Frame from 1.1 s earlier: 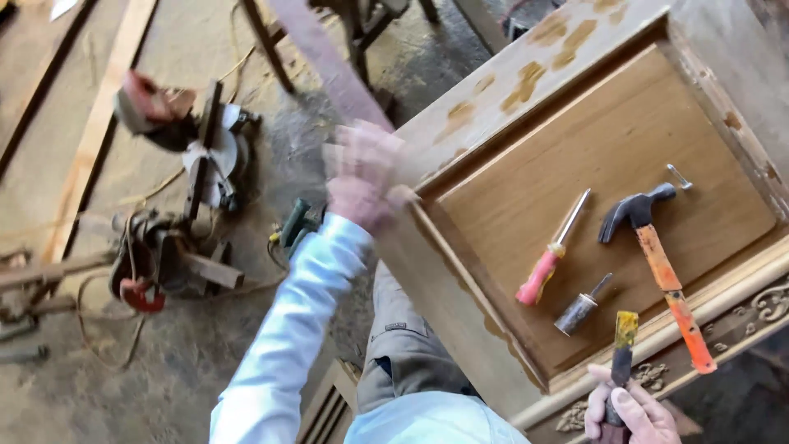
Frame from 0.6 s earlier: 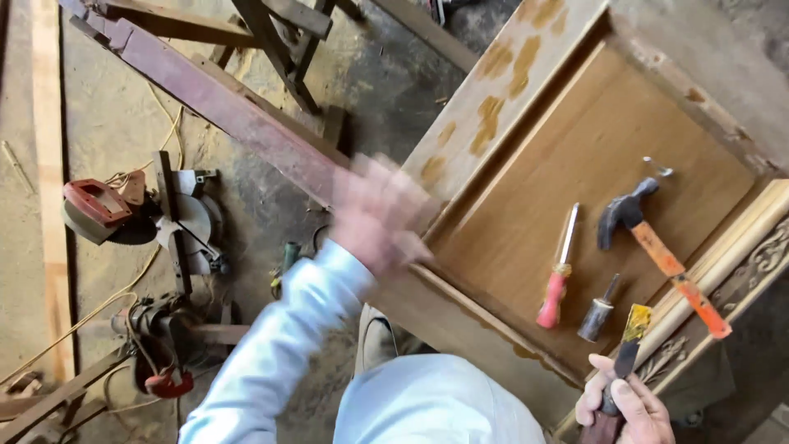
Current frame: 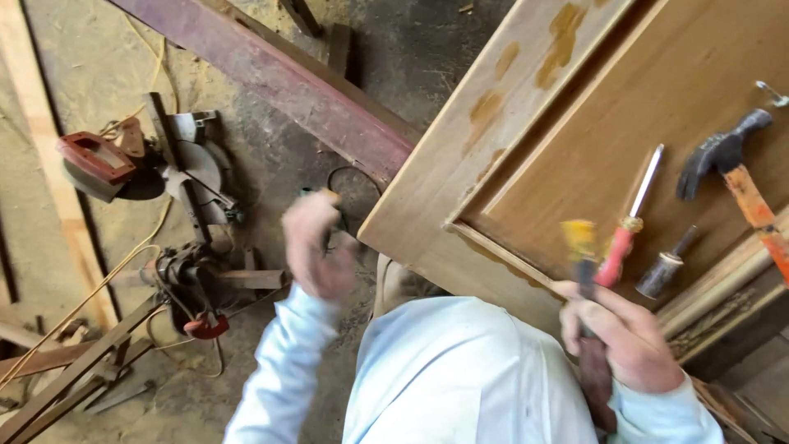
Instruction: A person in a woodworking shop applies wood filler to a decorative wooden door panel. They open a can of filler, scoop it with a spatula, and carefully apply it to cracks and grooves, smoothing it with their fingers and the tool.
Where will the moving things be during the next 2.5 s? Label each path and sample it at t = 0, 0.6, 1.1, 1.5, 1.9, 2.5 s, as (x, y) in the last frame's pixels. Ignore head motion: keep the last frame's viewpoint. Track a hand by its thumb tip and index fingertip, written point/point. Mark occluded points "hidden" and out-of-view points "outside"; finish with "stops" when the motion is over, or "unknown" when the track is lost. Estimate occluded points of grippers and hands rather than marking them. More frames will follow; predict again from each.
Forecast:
wooden-handled spatula with yellow filler on its tip: (589, 321) (525, 305) (543, 297) (555, 303) (558, 303) (564, 304)
left hand: (343, 238)/(333, 210) (468, 284)/(454, 288) (424, 308)/(416, 311) (399, 272)/(389, 278) (401, 261)/(390, 266) (422, 257)/(391, 240)
right hand: (583, 306)/(557, 286) (511, 290)/(500, 312) (530, 276)/(512, 288) (546, 281)/(521, 267) (549, 281)/(525, 267) (556, 281)/(529, 269)

